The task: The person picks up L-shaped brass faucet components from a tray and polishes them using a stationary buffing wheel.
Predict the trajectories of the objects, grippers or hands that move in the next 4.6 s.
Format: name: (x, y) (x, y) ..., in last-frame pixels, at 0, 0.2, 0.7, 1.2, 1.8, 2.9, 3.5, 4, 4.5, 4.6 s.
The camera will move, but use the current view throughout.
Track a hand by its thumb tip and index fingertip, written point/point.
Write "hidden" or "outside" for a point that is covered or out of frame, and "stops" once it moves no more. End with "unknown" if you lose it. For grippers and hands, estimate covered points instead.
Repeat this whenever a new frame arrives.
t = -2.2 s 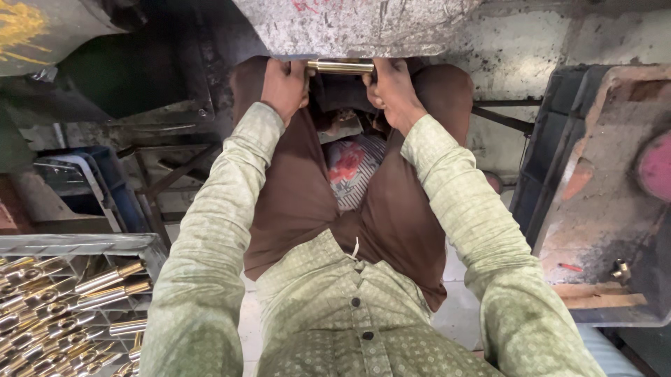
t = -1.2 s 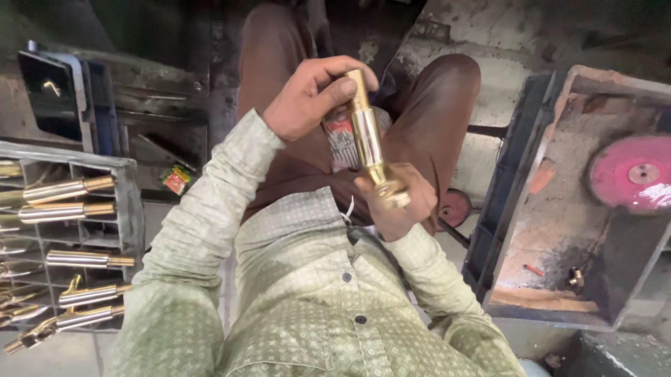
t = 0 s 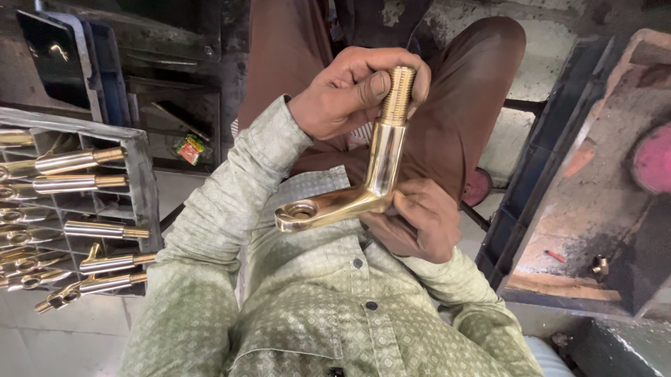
L-shaped brass faucet part: (382, 176) (382, 175) (381, 178) (383, 178) (383, 178) (421, 74) outside stops
left hand: (382, 85)/(419, 98) (381, 86)/(421, 98) (384, 87)/(421, 97) (385, 89)/(422, 98) (382, 88)/(423, 98) (378, 38)/(384, 24) outside outside outside outside
right hand: (356, 206)/(398, 194) (354, 205)/(397, 193) (354, 210)/(398, 194) (354, 209)/(399, 195) (356, 208)/(401, 193) (461, 70)/(413, 82) outside outside outside/(416, 7) outside/(416, 11)

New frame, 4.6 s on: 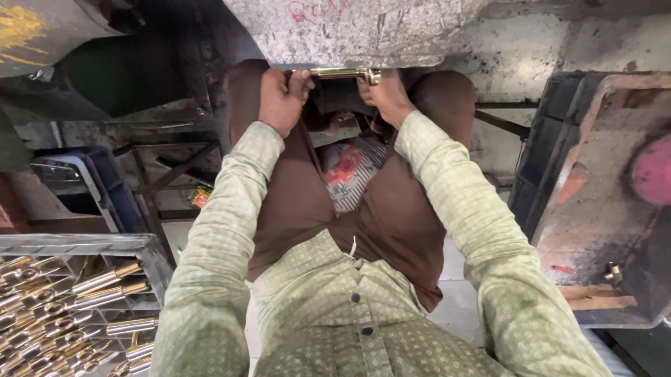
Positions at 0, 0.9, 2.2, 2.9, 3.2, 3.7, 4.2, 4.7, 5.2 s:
L-shaped brass faucet part: (350, 73) (339, 96) (321, 357) (309, 359) (304, 362) (306, 345) (291, 353) (225, 363) outside
left hand: (307, 71)/(308, 88) (303, 84)/(306, 84) (324, 255)/(342, 236) (324, 260)/(341, 238) (319, 264)/(337, 241) (309, 269)/(324, 239) (300, 241)/(311, 227) (223, 253)/(233, 243) outside
right hand: (363, 71)/(367, 83) (362, 78)/(367, 95) (373, 318)/(362, 283) (364, 325)/(347, 283) (369, 321)/(339, 282) (371, 282)/(341, 290) (369, 253)/(341, 274) (363, 219)/(357, 213) (375, 108)/(380, 116)

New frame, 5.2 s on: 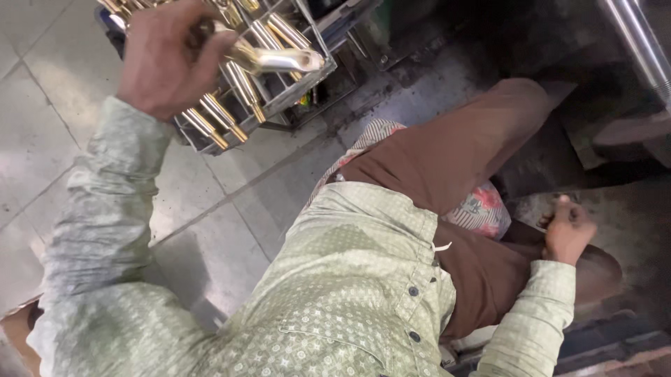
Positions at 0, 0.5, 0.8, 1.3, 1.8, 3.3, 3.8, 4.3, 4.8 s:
L-shaped brass faucet part: (252, 57) (206, 36) (208, 37) (220, 37) (245, 69) stops
L-shaped brass faucet part: (242, 84) (242, 84) (242, 84) (242, 84) (226, 72) (239, 74) (231, 85) (512, 183) (533, 246)
left hand: (228, 36)/(217, 32) (193, 44)/(178, 41) (197, 46)/(186, 51) (215, 48)/(205, 53) (259, 87)/(250, 87) (251, 79)/(232, 80) (236, 96)/(250, 96) (496, 174)/(509, 196) (524, 226)/(523, 257)
right hand: (563, 198)/(553, 207) (564, 201)/(552, 208) (562, 200)/(550, 206) (561, 200)/(550, 206) (561, 198)/(550, 205) (570, 199)/(559, 206) (562, 195)/(552, 202) (565, 257)/(569, 241) (606, 274)/(588, 283)

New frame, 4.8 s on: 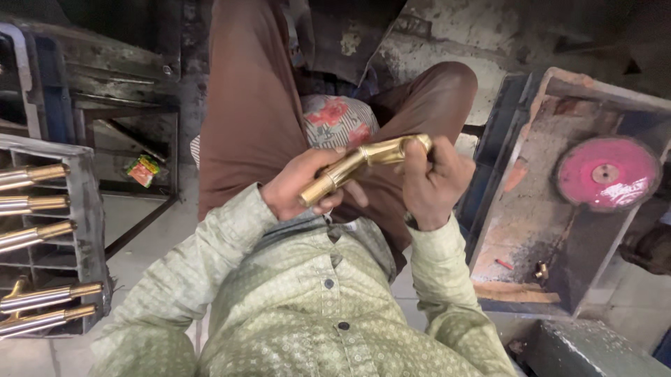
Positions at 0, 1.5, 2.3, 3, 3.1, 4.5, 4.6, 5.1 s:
L-shaped brass faucet part: (354, 161) (364, 168) (350, 183) (329, 166) (322, 169) (371, 106) stops
left hand: (337, 149)/(362, 171) (308, 133)/(337, 125) (300, 126)/(361, 118) (314, 127)/(340, 109) (312, 127)/(334, 111) (294, 127)/(308, 129) (293, 126)/(308, 131) (311, 143)/(303, 124)
right hand: (410, 139)/(413, 151) (341, 201)/(345, 174) (336, 197)/(335, 176) (328, 206)/(330, 162) (331, 205)/(333, 161) (414, 147)/(390, 149) (413, 146)/(388, 152) (408, 152)/(380, 164)

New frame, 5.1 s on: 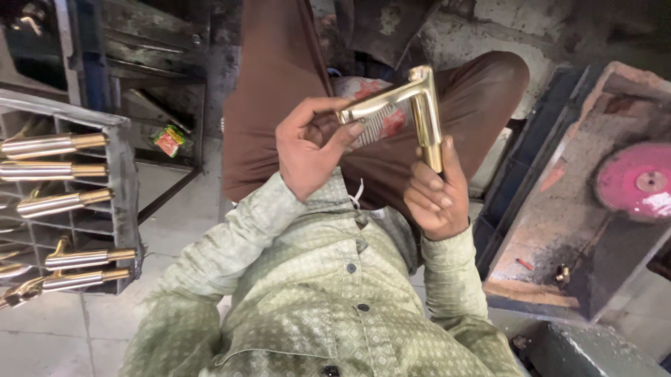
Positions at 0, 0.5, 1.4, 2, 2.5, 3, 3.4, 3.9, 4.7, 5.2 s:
L-shaped brass faucet part: (419, 96) (401, 112) (359, 155) (362, 159) (367, 159) (352, 161) (354, 175) (408, 150) (413, 157) (422, 169)
left hand: (355, 126)/(349, 105) (363, 138)/(357, 114) (367, 107)/(385, 99) (350, 101)/(391, 93) (365, 114)/(395, 104) (359, 120)/(395, 115) (378, 152)/(399, 148) (320, 109)/(353, 91) (364, 141)/(368, 129) (359, 148)/(370, 136)
right hand: (452, 143)/(423, 153) (432, 152)/(403, 167) (396, 187)/(395, 215) (404, 195)/(403, 224) (412, 256)/(396, 242) (373, 267)/(388, 251) (402, 204)/(419, 175) (457, 166)/(462, 164) (479, 218)/(472, 169) (437, 233)/(473, 199)

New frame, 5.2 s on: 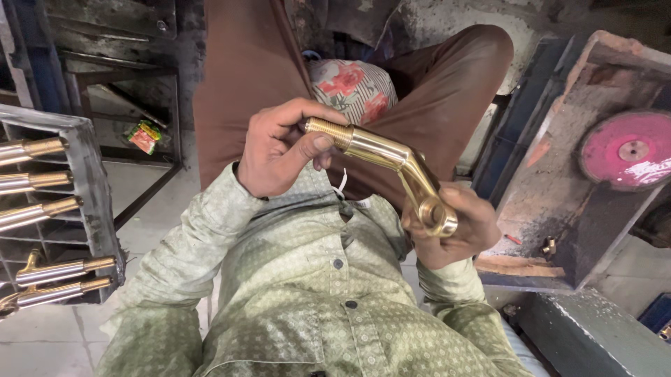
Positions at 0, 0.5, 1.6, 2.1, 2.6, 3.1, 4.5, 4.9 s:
L-shaped brass faucet part: (394, 154) (400, 152) (372, 183) (363, 184) (346, 163) (349, 129) (315, 150) (247, 155)
left hand: (328, 136)/(339, 122) (323, 140)/(338, 118) (312, 133)/(329, 87) (306, 123)/(324, 81) (319, 138)/(344, 126) (289, 131)/(307, 126) (306, 150)/(334, 175) (253, 169)/(267, 167)
right hand: (414, 219)/(448, 182) (419, 243)/(437, 197) (390, 155)/(400, 149) (404, 151)/(420, 149) (380, 193)/(491, 162) (373, 168)/(412, 131) (331, 157)/(339, 124) (310, 172)/(308, 138)

